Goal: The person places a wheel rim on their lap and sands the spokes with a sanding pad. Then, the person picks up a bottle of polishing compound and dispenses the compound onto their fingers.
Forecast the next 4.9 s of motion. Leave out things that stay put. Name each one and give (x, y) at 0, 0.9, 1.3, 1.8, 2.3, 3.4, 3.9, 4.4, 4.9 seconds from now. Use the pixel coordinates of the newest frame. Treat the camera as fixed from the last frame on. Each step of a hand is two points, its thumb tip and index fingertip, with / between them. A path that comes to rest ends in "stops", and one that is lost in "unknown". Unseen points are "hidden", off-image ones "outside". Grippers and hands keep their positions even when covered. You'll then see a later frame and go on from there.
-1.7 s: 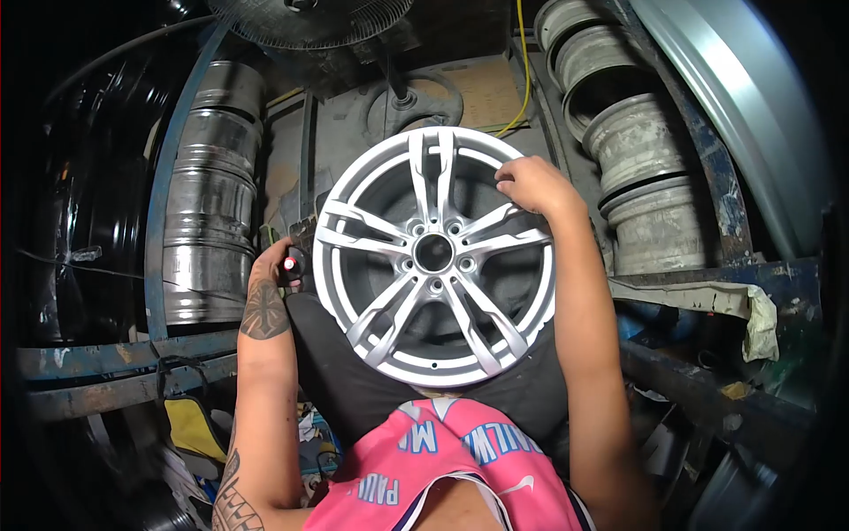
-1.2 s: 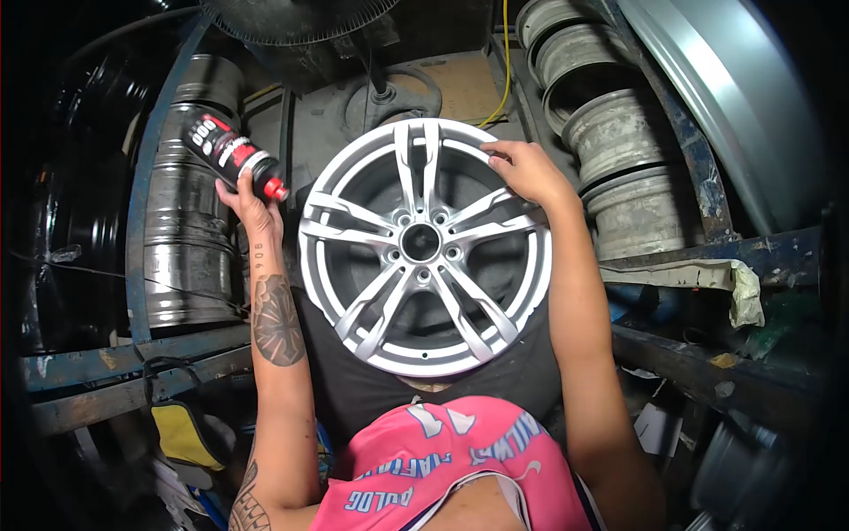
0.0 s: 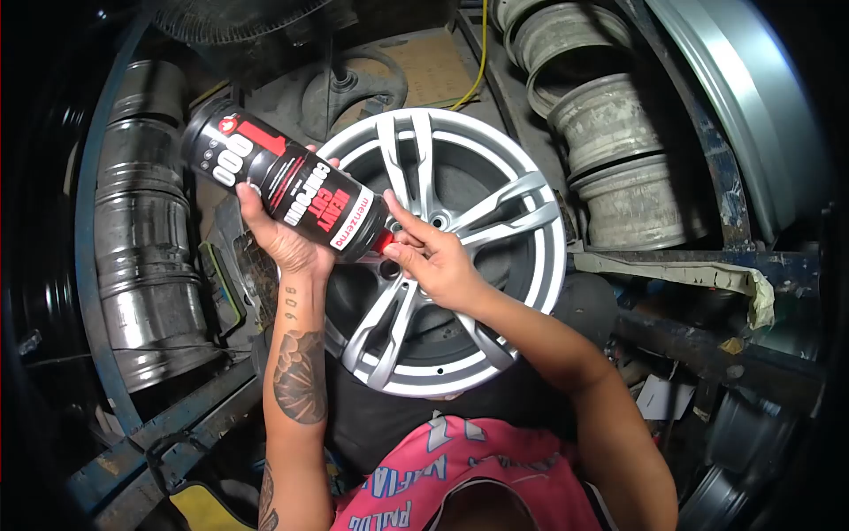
black polishing compound bottle with red cap: (287, 182) (276, 173) (274, 170) (271, 166) (275, 169) (293, 172) (299, 173) (224, 190) (203, 207)
left hand: (230, 190)/(301, 150) (215, 180)/(272, 143) (214, 175)/(280, 142) (215, 163)/(260, 136) (220, 156)/(264, 138) (246, 146)/(284, 136) (256, 150)/(291, 140) (180, 197)/(217, 149) (178, 200)/(179, 184)
right hand: (389, 255)/(388, 198) (431, 269)/(380, 252) (439, 268)/(377, 255) (500, 266)/(503, 225) (493, 267)/(496, 231) (426, 291)/(397, 254) (450, 283)/(383, 262) (436, 279)/(403, 238) (318, 219)/(320, 173)

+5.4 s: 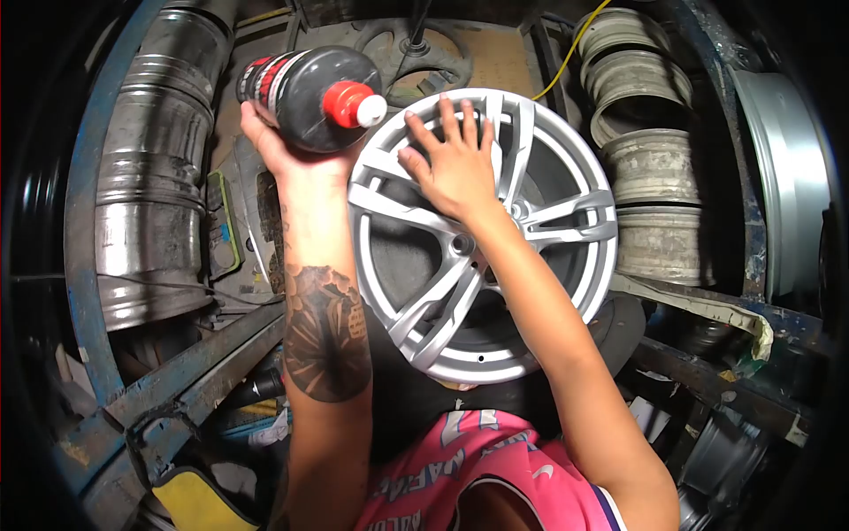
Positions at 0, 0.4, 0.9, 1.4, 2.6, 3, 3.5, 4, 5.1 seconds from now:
black polishing compound bottle with red cap: (309, 96) (323, 126) (310, 149) (351, 152) (349, 167) (362, 166) (396, 170) (256, 123) (253, 192)
left hand: (248, 104)/(298, 65) (248, 115)/(308, 88) (232, 137)/(292, 95) (248, 84)/(317, 74) (281, 103)/(320, 95) (306, 101)/(343, 96) (330, 93)/(390, 88) (217, 103)/(263, 82) (211, 160)/(230, 175)
right hand: (400, 158)/(408, 117) (464, 188)/(485, 141) (491, 301)/(449, 250) (490, 296)/(421, 249) (416, 385)/(401, 361) (420, 380)/(412, 351) (496, 352)/(510, 306) (453, 415)/(447, 384) (601, 341)/(618, 320)

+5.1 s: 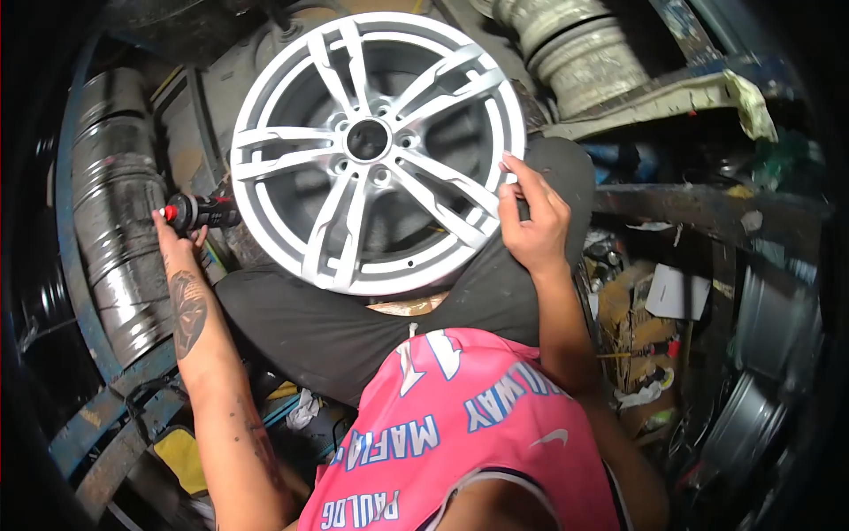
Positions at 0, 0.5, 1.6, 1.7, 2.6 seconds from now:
black polishing compound bottle with red cap: (199, 212) (191, 217) (193, 216) (195, 214) (219, 216)
left hand: (155, 207)/(178, 210) (155, 213)/(169, 215) (149, 221)/(160, 219) (151, 217)/(161, 216) (163, 161)/(178, 147)
right hand: (507, 191)/(505, 154) (544, 244)/(549, 214) (678, 321)/(679, 327) (681, 321)/(680, 325) (663, 335)/(664, 342)

